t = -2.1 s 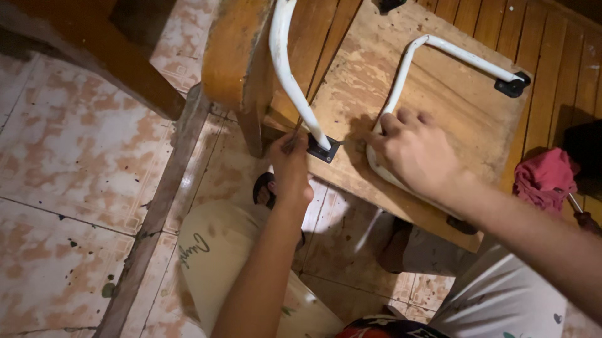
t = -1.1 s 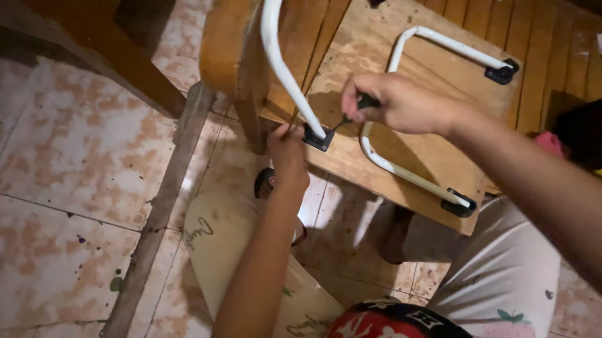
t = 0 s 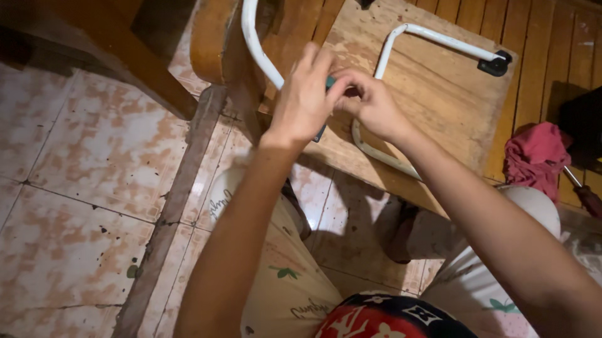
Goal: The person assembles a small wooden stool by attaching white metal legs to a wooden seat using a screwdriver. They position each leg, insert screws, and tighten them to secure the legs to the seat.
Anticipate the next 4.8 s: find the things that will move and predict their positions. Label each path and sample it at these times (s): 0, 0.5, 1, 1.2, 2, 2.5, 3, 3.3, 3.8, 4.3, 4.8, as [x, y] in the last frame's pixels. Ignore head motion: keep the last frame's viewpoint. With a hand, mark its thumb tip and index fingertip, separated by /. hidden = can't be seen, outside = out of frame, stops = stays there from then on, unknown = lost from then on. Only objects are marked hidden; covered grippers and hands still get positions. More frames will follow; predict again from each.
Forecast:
small wooden stool with white metal legs: [397, 99] [397, 99] [397, 99] [397, 99] [397, 99] [397, 99] [385, 101] [398, 91] [391, 91] [386, 87] [388, 85]
green-handled screwdriver: [331, 89] [338, 88] [343, 90] [339, 101] [322, 112] [345, 110] [361, 107] [343, 104] [345, 108] [351, 112] [343, 111]
left hand: [346, 79]/[332, 62] [355, 89]/[342, 57] [357, 89]/[345, 67] [347, 82]/[360, 58] [333, 91]/[343, 79] [278, 122]/[252, 112] [294, 124]/[296, 123] [298, 119]/[307, 123] [300, 121]/[310, 126] [300, 119]/[310, 129] [303, 115]/[311, 122]
right hand: [334, 103]/[332, 84] [331, 109]/[329, 97] [339, 106]/[337, 89] [343, 99]/[343, 79] [326, 108]/[321, 95] [351, 109]/[348, 101] [355, 96]/[379, 114] [361, 91]/[338, 72] [352, 101]/[364, 86] [385, 113]/[392, 95] [383, 107]/[393, 98]

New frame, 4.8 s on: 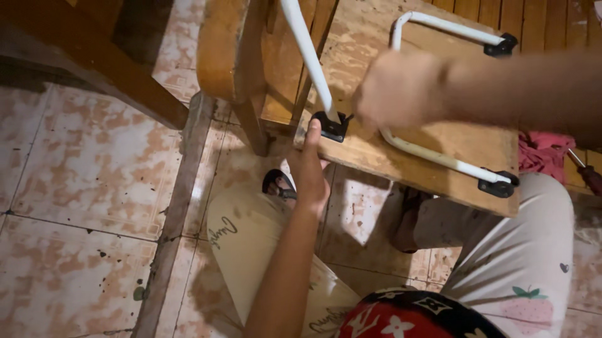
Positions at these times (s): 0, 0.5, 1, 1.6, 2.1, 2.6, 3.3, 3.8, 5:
green-handled screwdriver: [354, 115] [367, 110] [363, 106] [357, 100] [370, 91] [373, 93] [367, 91] [393, 96] [389, 141]
right hand: [395, 109]/[405, 99] [366, 112]/[393, 114] [358, 110]/[378, 102] [374, 107]/[388, 86] [389, 88]/[392, 70] [381, 89]/[397, 75] [386, 78]/[379, 61] [396, 88]/[409, 82] [386, 153]/[389, 127]

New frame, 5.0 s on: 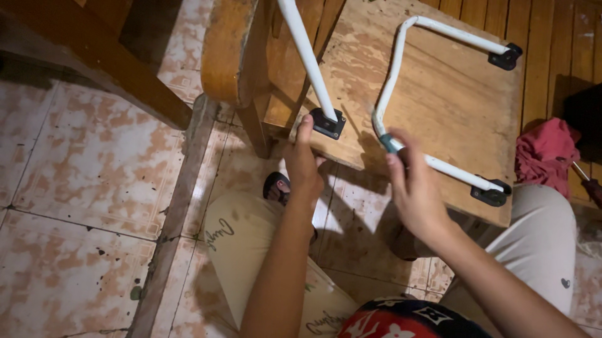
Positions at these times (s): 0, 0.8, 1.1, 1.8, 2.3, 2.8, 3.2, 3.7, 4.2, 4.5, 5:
green-handled screwdriver: [389, 143] [382, 123] [385, 116] [383, 104] [389, 112] [386, 110] [385, 96] [381, 94] [380, 91] [375, 94] [383, 114]
right hand: [386, 154]/[390, 129] [390, 131]/[390, 124] [390, 124]/[390, 118] [391, 106]/[388, 100] [399, 109]/[399, 111] [395, 106]/[404, 112] [389, 85]/[395, 91] [385, 85]/[396, 87] [382, 81]/[393, 82] [381, 86]/[393, 81] [382, 109]/[397, 114]

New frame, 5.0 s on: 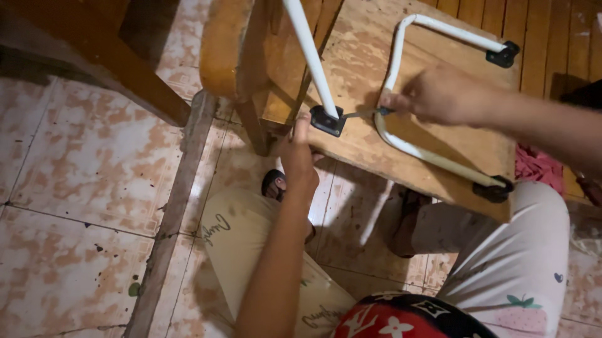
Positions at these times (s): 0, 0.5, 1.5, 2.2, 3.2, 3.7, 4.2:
green-handled screwdriver: [384, 110] [376, 100] [367, 109] [368, 102] [371, 126] [381, 119] [389, 117]
left hand: [304, 116]/[311, 120] [303, 119]/[311, 120] [301, 119]/[311, 120] [305, 119]/[316, 121] [313, 120]/[316, 118] [314, 122]/[319, 123] [319, 122]/[326, 125]
right hand: [383, 105]/[398, 110] [385, 100]/[403, 105] [380, 126]/[391, 122] [374, 97]/[383, 84] [394, 131]/[393, 113] [396, 127]/[414, 128] [390, 115]/[402, 127]

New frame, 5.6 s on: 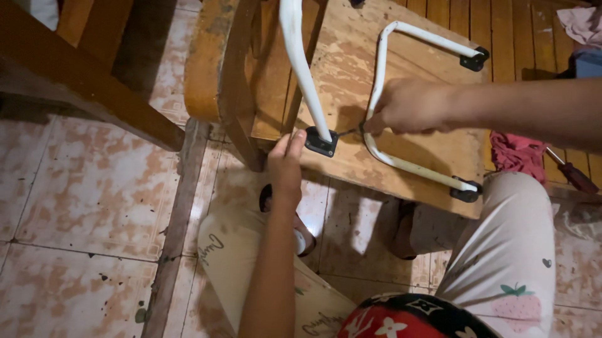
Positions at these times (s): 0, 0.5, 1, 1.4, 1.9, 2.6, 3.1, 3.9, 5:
small wooden stool with white metal legs: [388, 102] [385, 98] [394, 109] [398, 106] [407, 140] [436, 165] [428, 171] [426, 171] [438, 170]
green-handled screwdriver: [363, 128] [380, 113] [394, 164] [485, 155] [507, 145] [555, 188] [440, 180] [409, 179] [421, 180]
left hand: [299, 133]/[306, 138] [300, 131]/[303, 133] [309, 135]/[306, 150] [305, 128]/[302, 144] [295, 155]/[305, 168] [312, 193]/[316, 198] [321, 180]/[319, 187] [326, 179]/[320, 196] [322, 184]/[321, 187]
right hand: [360, 131]/[371, 131] [410, 109]/[374, 94] [400, 175]/[401, 158] [478, 162]/[480, 159] [496, 158]/[488, 154] [552, 203]/[556, 198] [460, 193]/[454, 172] [421, 184]/[417, 172] [427, 194]/[419, 166]

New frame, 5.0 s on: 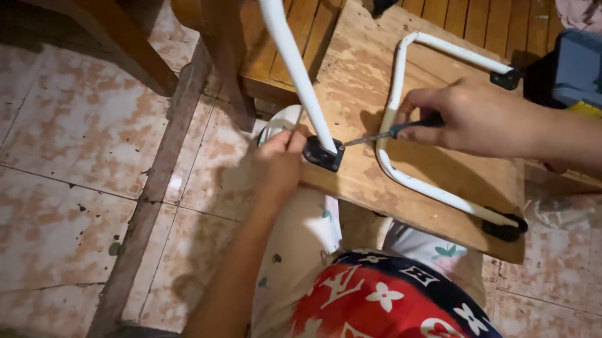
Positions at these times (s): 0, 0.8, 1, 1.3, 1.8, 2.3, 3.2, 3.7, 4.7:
small wooden stool with white metal legs: [414, 130] [410, 129] [410, 130] [410, 131] [416, 133] [427, 138] [420, 138] [419, 141] [429, 137]
green-handled screwdriver: [397, 131] [382, 128] [365, 130] [362, 138] [362, 145] [357, 153] [368, 145] [376, 148] [384, 142]
left hand: [302, 130]/[301, 137] [299, 131]/[300, 138] [299, 131]/[298, 137] [300, 131]/[299, 141] [302, 136]/[301, 145] [307, 140]/[304, 146] stops
right hand: [401, 142]/[397, 119] [385, 135]/[390, 119] [390, 134]/[410, 118] [374, 146]/[376, 125] [414, 135]/[410, 119] [412, 144]/[426, 132] [368, 153]/[392, 142] [381, 172]/[385, 149] [396, 148]/[415, 140]

